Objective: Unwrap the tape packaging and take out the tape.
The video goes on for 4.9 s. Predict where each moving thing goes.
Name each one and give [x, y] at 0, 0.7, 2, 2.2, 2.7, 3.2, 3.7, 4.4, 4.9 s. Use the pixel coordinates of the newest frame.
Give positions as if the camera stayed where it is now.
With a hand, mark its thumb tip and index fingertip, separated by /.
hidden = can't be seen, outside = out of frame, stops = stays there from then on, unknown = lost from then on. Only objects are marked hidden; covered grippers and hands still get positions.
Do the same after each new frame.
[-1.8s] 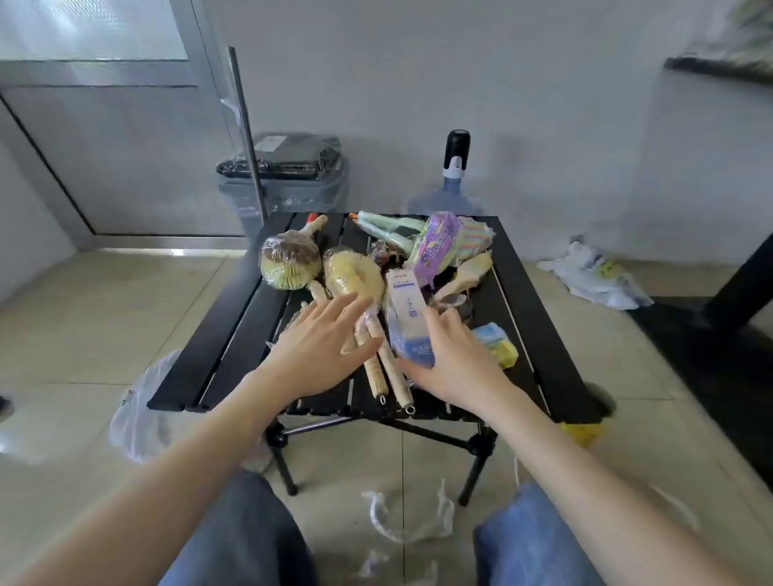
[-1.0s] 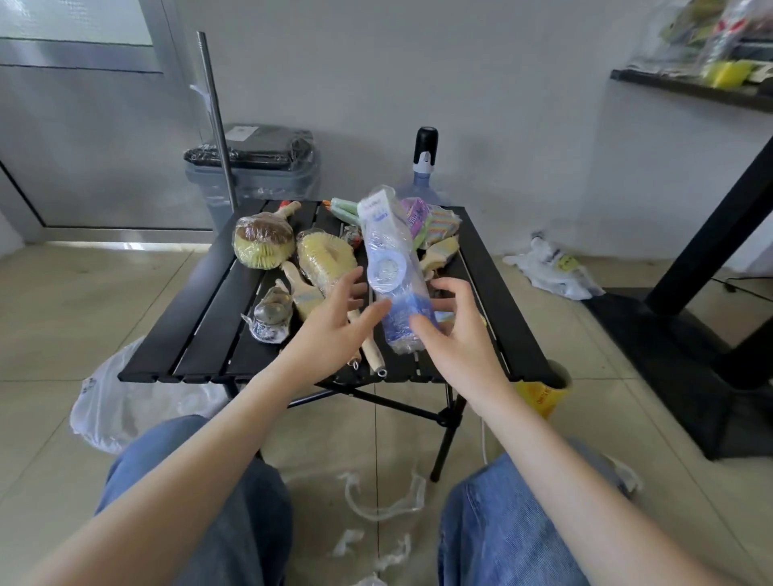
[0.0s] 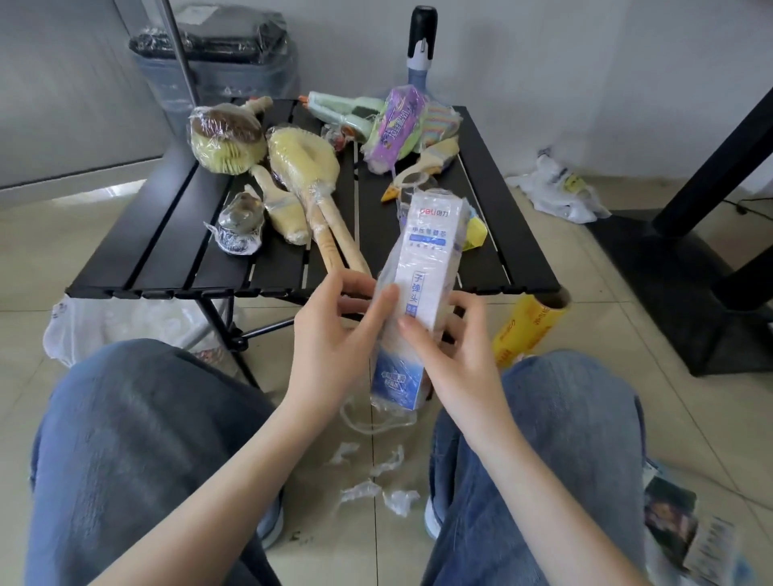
white and blue carton with tape roll: [419, 300] [404, 310] [438, 320] [440, 322] [442, 328] [447, 310] [445, 305] [435, 308] [450, 280]
clear plastic wrap: [405, 297] [365, 313] [402, 303] [406, 305] [405, 305] [405, 290] [407, 304] [395, 310] [404, 277]
left hand: [388, 283]/[382, 291] [317, 266]/[329, 281] [353, 240]/[347, 262] [359, 250]/[356, 270] [377, 253]/[371, 251] [361, 233]/[369, 261] [389, 264]/[396, 295] [392, 252]/[411, 277] [390, 294]/[390, 300]
right hand: [404, 323]/[428, 297] [396, 320]/[410, 304] [396, 294]/[423, 263] [396, 294]/[430, 268] [393, 298]/[428, 273] [417, 269]/[438, 259] [407, 277]/[449, 247] [413, 270]/[425, 257] [450, 225]/[448, 239]

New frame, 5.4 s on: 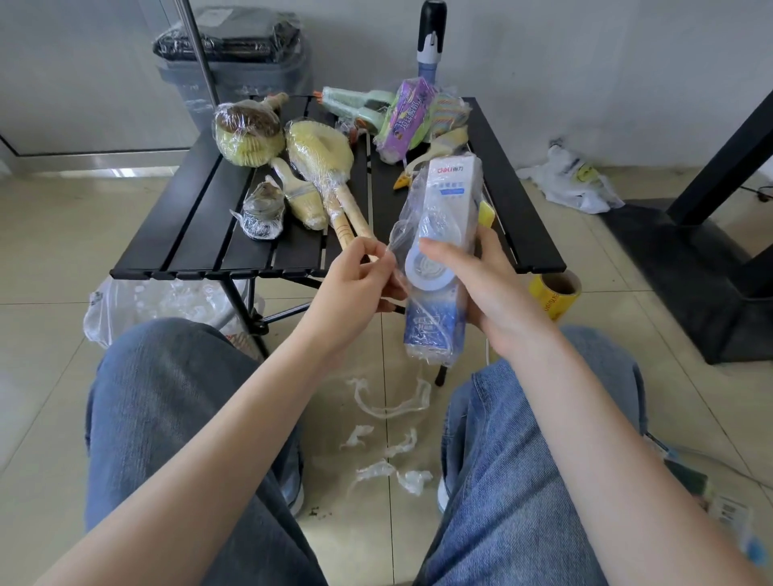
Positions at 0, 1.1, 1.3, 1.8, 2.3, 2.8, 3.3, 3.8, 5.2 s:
white and blue carton with tape roll: [442, 257] [479, 241] [444, 253] [431, 271] [420, 270] [411, 268] [408, 278] [410, 283] [425, 293]
clear plastic wrap: [408, 248] [435, 258] [405, 286] [390, 281] [374, 244] [374, 245] [369, 254] [363, 270] [376, 291]
left hand: [391, 252]/[395, 264] [374, 265]/[389, 267] [407, 247]/[426, 284] [377, 235]/[404, 273] [347, 226]/[363, 252] [355, 215]/[363, 239] [373, 205]/[379, 211] [346, 196]/[355, 217] [370, 205]/[370, 201]
right hand: [417, 244]/[441, 225] [465, 221]/[472, 210] [426, 240]/[443, 223] [417, 258]/[420, 246] [451, 254]/[414, 243] [400, 239]/[414, 251] [379, 266]/[421, 253] [390, 283]/[413, 256] [407, 290]/[424, 258]

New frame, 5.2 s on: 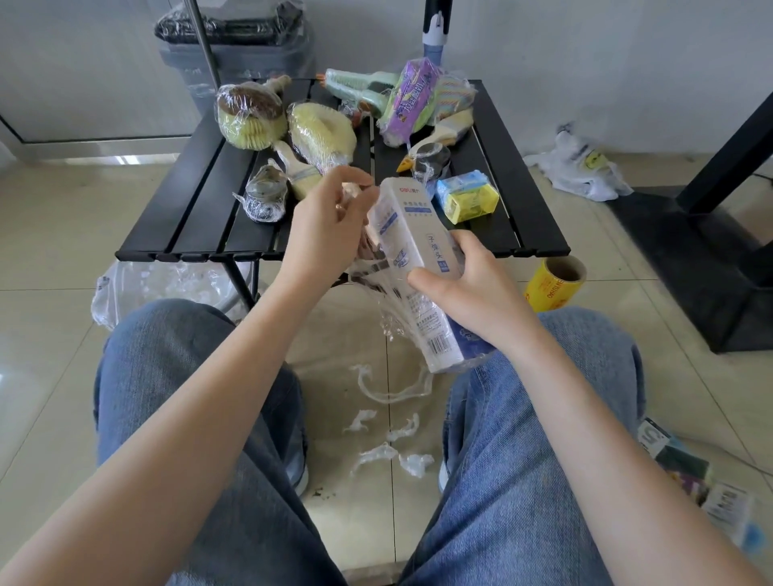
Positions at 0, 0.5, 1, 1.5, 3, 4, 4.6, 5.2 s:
white and blue carton with tape roll: [426, 274] [419, 279] [413, 252] [444, 228] [456, 228] [434, 235] [429, 240] [455, 208]
clear plastic wrap: [378, 272] [367, 261] [372, 240] [391, 233] [396, 222] [383, 229] [382, 226] [398, 237]
left hand: [372, 185]/[372, 182] [335, 196]/[349, 197] [371, 206]/[382, 230] [369, 223]/[375, 238] [372, 218]/[379, 247] [346, 224]/[366, 189] [348, 205]/[360, 227] [383, 239]/[399, 250]
right hand: [408, 270]/[426, 239] [398, 280]/[414, 248] [410, 252]/[401, 233] [439, 231]/[442, 209] [476, 220]/[443, 207] [424, 227]/[455, 205] [428, 234]/[443, 210] [458, 206]/[475, 182]

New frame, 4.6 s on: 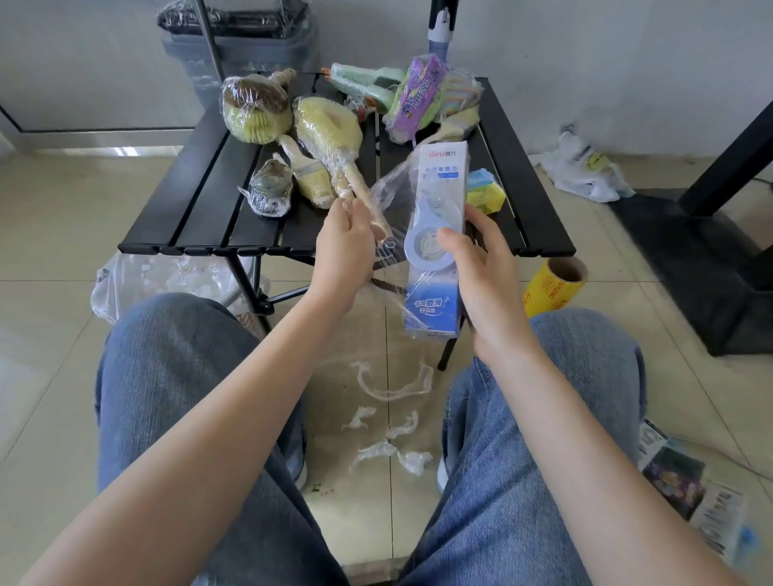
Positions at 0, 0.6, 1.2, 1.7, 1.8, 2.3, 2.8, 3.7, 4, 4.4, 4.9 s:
white and blue carton with tape roll: [436, 238] [462, 207] [457, 221] [432, 230] [437, 230] [433, 245] [418, 251] [462, 220] [459, 192] [459, 182] [427, 222]
clear plastic wrap: [389, 224] [406, 235] [393, 221] [392, 201] [394, 201] [384, 247] [373, 223] [405, 256] [398, 244] [393, 227] [381, 220]
left hand: [355, 201]/[367, 224] [390, 236]/[406, 248] [381, 205]/[394, 228] [370, 180]/[377, 206] [378, 187]/[381, 197] [402, 191]/[399, 201] [353, 164]/[360, 182] [421, 269]/[413, 249] [400, 237]/[416, 235] [414, 229]/[401, 239] [382, 203]/[398, 205]
right hand: [436, 233]/[451, 209] [467, 204]/[484, 181] [485, 207]/[448, 210] [458, 203]/[445, 213] [424, 213]/[448, 216] [422, 243]/[442, 222] [405, 257]/[428, 215] [466, 214]/[455, 211] [457, 201]/[477, 181] [474, 179]/[459, 171] [440, 214]/[411, 221]

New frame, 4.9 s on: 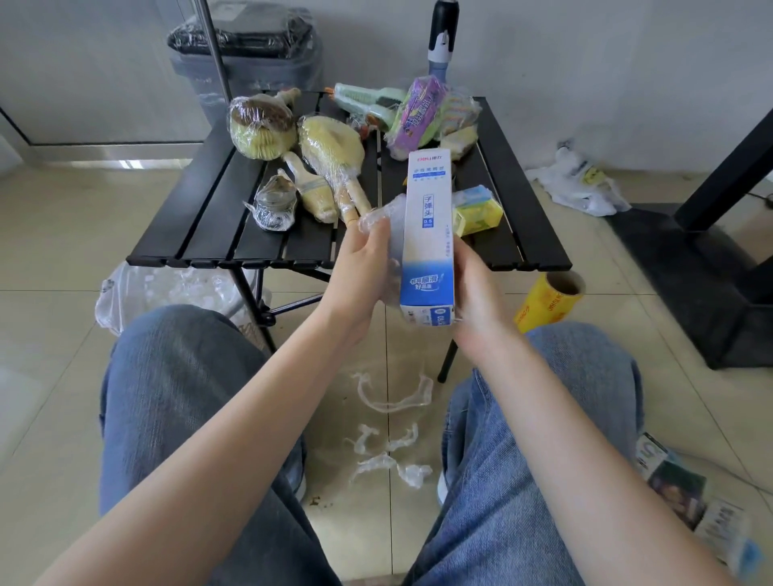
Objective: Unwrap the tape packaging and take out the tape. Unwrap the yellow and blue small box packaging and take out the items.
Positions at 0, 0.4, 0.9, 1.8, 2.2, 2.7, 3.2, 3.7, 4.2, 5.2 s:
white and blue carton with tape roll: [428, 236] [420, 248] [445, 243] [520, 168] [496, 194] [495, 185] [517, 187] stops
clear plastic wrap: [383, 236] [388, 245] [364, 224] [437, 218] [423, 244] [421, 221] [303, 145] [104, 197] hidden hidden
wrapped yellow and blue small box pack: [476, 210] [476, 210] [476, 210] [476, 210] [499, 159] [464, 179] [451, 202] [451, 202] [451, 202] [438, 207]
left hand: [384, 220]/[399, 221] [390, 209]/[379, 232] [356, 170]/[365, 157] [494, 193]/[474, 148] [484, 209]/[465, 171] [474, 197]/[452, 160] [287, 134]/[288, 98] [104, 211]/[97, 191] [149, 176]/[156, 140] [437, 198]/[423, 187]
right hand: [440, 230]/[412, 236] [411, 214]/[417, 220] [449, 214]/[436, 222] [521, 139]/[532, 133] [498, 178]/[513, 164] [482, 178]/[516, 150] [311, 174]/[288, 110] [145, 196]/[109, 185] [221, 144]/[196, 137] [429, 237]/[451, 170]

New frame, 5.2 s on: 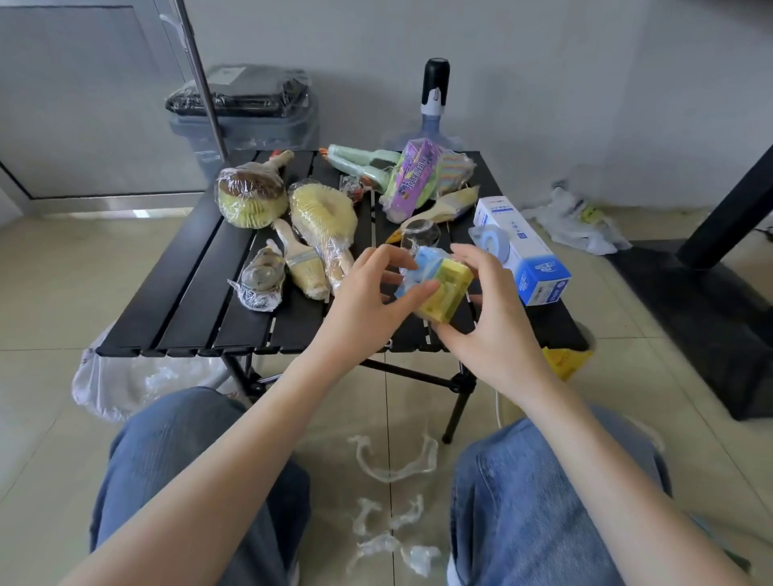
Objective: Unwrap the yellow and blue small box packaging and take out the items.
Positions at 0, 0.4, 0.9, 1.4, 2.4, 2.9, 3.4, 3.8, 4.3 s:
wrapped yellow and blue small box pack: [436, 284] [433, 315] [449, 322] [453, 314] [392, 361] [415, 340] [420, 334] [424, 342] [415, 350]
left hand: [435, 281]/[419, 267] [417, 294]/[412, 302] [393, 288]/[395, 297] [429, 296]/[430, 308] [388, 293]/[393, 302] [362, 280]/[372, 290] [393, 314]/[382, 324] [370, 328]/[400, 293] [420, 340]/[421, 336]
right hand: [427, 320]/[449, 249] [415, 359]/[431, 281] [423, 337]/[439, 277] [437, 314]/[434, 283] [427, 354]/[430, 278] [384, 383]/[396, 313] [390, 371]/[406, 308] [387, 383]/[408, 305] [378, 404]/[407, 275]

